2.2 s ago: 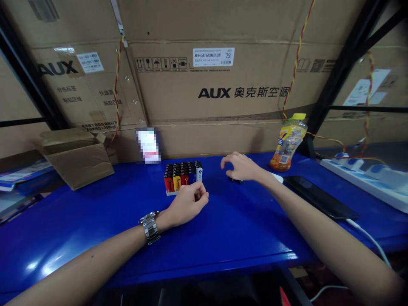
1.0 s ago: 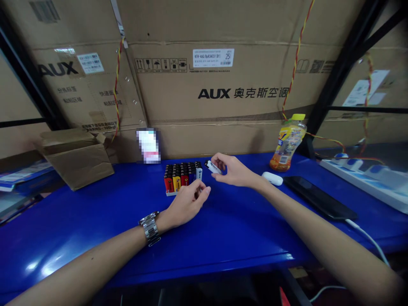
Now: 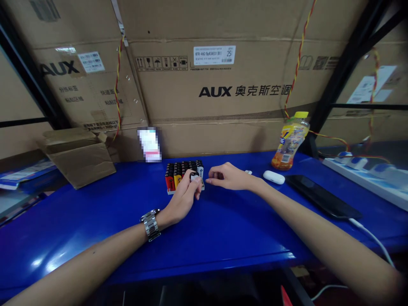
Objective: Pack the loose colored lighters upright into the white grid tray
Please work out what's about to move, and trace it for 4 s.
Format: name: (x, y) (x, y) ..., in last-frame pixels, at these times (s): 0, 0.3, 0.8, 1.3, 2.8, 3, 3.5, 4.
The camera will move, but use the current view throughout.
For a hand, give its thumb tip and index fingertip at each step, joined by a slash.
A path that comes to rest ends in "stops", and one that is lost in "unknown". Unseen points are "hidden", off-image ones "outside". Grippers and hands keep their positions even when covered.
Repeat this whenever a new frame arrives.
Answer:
white lighter: (248, 173) (248, 173) (248, 173) (248, 173) hidden (244, 176) (214, 176) (198, 179)
left hand: (200, 175)/(201, 183) (203, 179)/(194, 191) (203, 184)/(194, 191) (206, 190)/(197, 192) (204, 185)/(199, 185) (204, 186)/(199, 187) (209, 185)/(206, 187) (201, 183)/(201, 182)
right hand: (207, 181)/(212, 183) (207, 183)/(212, 184) (207, 183)/(212, 185) (206, 182)/(210, 184) (235, 173)/(227, 171) (252, 179)/(238, 177) (212, 180)/(212, 171) (206, 170)/(210, 172)

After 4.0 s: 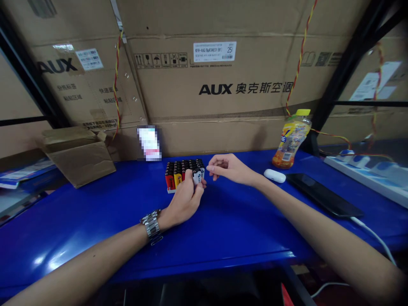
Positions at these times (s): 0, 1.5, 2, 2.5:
white lighter: (198, 178) (197, 184) (205, 174) (202, 180)
left hand: (201, 183)/(201, 181) (208, 190)/(200, 191) (200, 184)/(197, 170) (196, 176)/(197, 169)
right hand: (206, 169)/(210, 171) (202, 187)/(204, 183) (208, 169)/(210, 170) (207, 167)/(208, 164)

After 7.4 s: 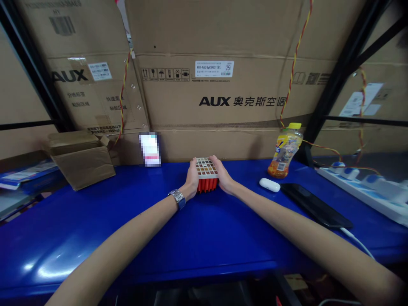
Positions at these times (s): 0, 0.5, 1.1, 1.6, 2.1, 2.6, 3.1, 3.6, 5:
white grid tray: (205, 167) (205, 168) (205, 167) (206, 165) (206, 164) (205, 162) (203, 150) (199, 150) (182, 154)
bunch of colored lighters: (207, 184) (206, 184) (207, 184) (207, 183) (208, 182) (195, 178) stops
left hand: (196, 158)/(206, 161) (196, 157)/(206, 161) (197, 156)/(208, 161) (197, 154)/(207, 159) (196, 153)/(207, 160) (197, 151)/(206, 155) (193, 138)/(203, 142) (192, 140)/(199, 143) (188, 153)/(191, 148)
right hand: (212, 154)/(202, 159) (213, 156)/(211, 148) (214, 155)/(210, 148) (214, 153)/(209, 146) (214, 152)/(208, 146) (214, 150)/(207, 145) (212, 138)/(205, 133) (208, 138)/(203, 133) (204, 157)/(200, 146)

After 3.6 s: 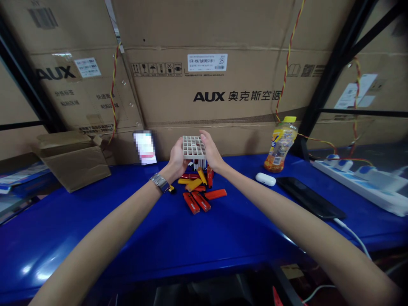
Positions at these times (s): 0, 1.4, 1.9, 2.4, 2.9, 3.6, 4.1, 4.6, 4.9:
white grid tray: (194, 147) (176, 152) (165, 210) (186, 202) (192, 197) (196, 196) (200, 194) stops
red lighter: hidden hidden hidden hidden (210, 195) (205, 165) (204, 171) (207, 166) (201, 172)
left hand: (186, 137)/(193, 140) (181, 151)/(185, 146) (163, 227)/(173, 196) (186, 217)/(188, 184) (194, 210)/(192, 181) (190, 209)/(186, 181) (194, 204)/(187, 179) (193, 204)/(186, 177) (192, 204)/(184, 185)
right hand: (202, 134)/(197, 130) (198, 154)/(194, 144) (192, 200)/(197, 194) (204, 207)/(203, 191) (207, 210)/(207, 190) (206, 176)/(201, 155) (198, 157)/(202, 172) (195, 165)/(204, 172) (196, 158)/(196, 174)

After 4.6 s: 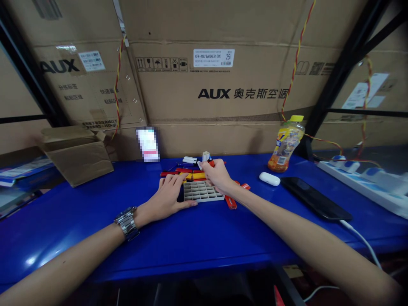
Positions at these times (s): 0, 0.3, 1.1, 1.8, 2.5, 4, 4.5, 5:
red lighter: (212, 164) (206, 169) (188, 180) (183, 175) stops
red lighter: hidden hidden hidden hidden (202, 180) (216, 164) (220, 160) (198, 177)
left hand: (196, 201)/(190, 175) (196, 201)/(187, 182) (192, 203)/(179, 203) (191, 204)/(185, 202) (190, 209)/(181, 209) (189, 193)/(188, 192) stops
right hand: (199, 163)/(208, 170) (201, 155)/(200, 171) (185, 175)/(189, 176) (208, 174)/(206, 180) (207, 180)/(208, 181) (210, 150)/(216, 165) (206, 158)/(217, 166) (193, 167)/(198, 173)

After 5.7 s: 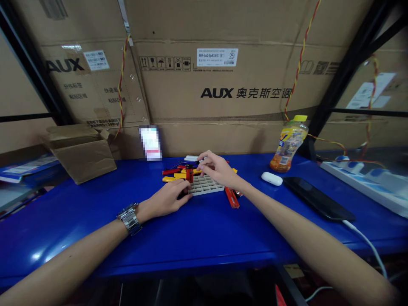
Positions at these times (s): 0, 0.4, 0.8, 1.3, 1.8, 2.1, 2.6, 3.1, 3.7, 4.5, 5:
red lighter: hidden (226, 182) (225, 179) (217, 162) (225, 161) (227, 156) (210, 168) (194, 178) (193, 177) stops
red lighter: (232, 198) (232, 198) (232, 198) (232, 198) (232, 198) (232, 198) (232, 198) (232, 198) (232, 198) (232, 198) (223, 174)
right hand: (200, 168)/(198, 164) (230, 183)/(230, 180) (231, 182)/(228, 178) (211, 165)/(217, 168) (219, 147)/(223, 161) (214, 156)/(226, 162) (208, 155)/(203, 169) (195, 171)/(196, 172) (197, 172)/(192, 165) (223, 196)/(229, 186) (223, 171)/(217, 164)

